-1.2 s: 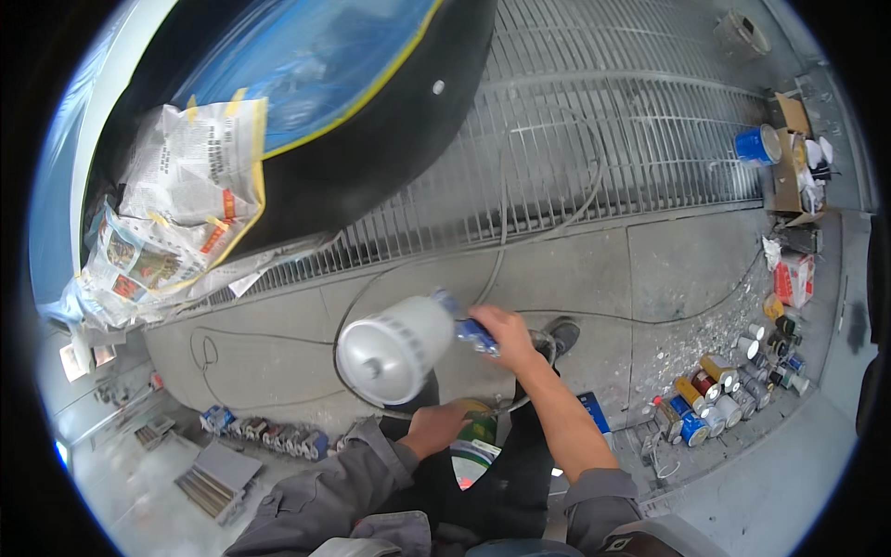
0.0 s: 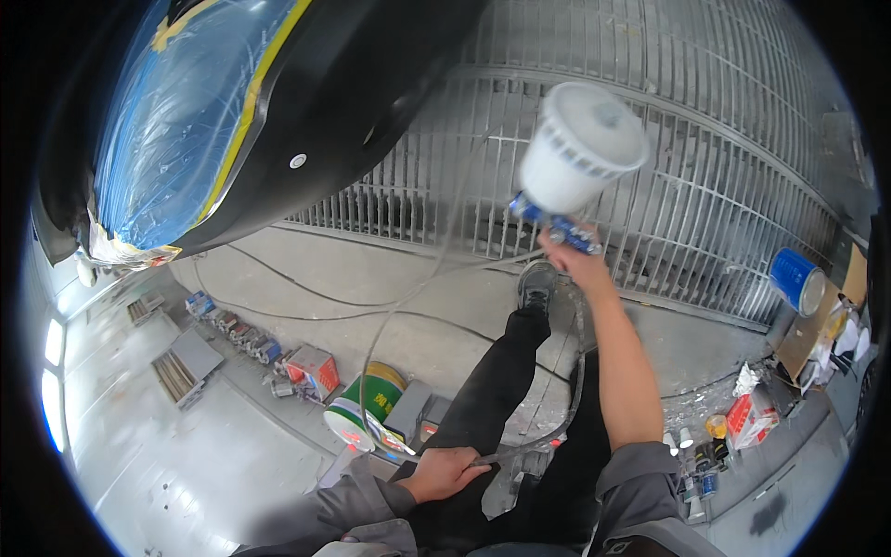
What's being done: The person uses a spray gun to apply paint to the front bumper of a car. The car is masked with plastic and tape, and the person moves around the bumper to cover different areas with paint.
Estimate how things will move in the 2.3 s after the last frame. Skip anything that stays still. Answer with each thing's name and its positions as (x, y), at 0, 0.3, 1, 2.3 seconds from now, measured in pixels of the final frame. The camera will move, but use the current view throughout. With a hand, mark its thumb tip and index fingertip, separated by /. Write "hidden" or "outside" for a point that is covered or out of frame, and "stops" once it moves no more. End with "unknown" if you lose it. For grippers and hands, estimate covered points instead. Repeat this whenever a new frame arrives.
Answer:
blue spray gun with white paint cup: (572, 170) (505, 230) (761, 7) hidden
gray air hose: (536, 444) (570, 432) (760, 372) hidden
left hand: (485, 470)/(471, 464) (535, 462)/(514, 463) (740, 418)/(716, 425) unknown
right hand: (540, 241)/(543, 236) (516, 280)/(513, 261) (734, 52)/(735, 60) unknown

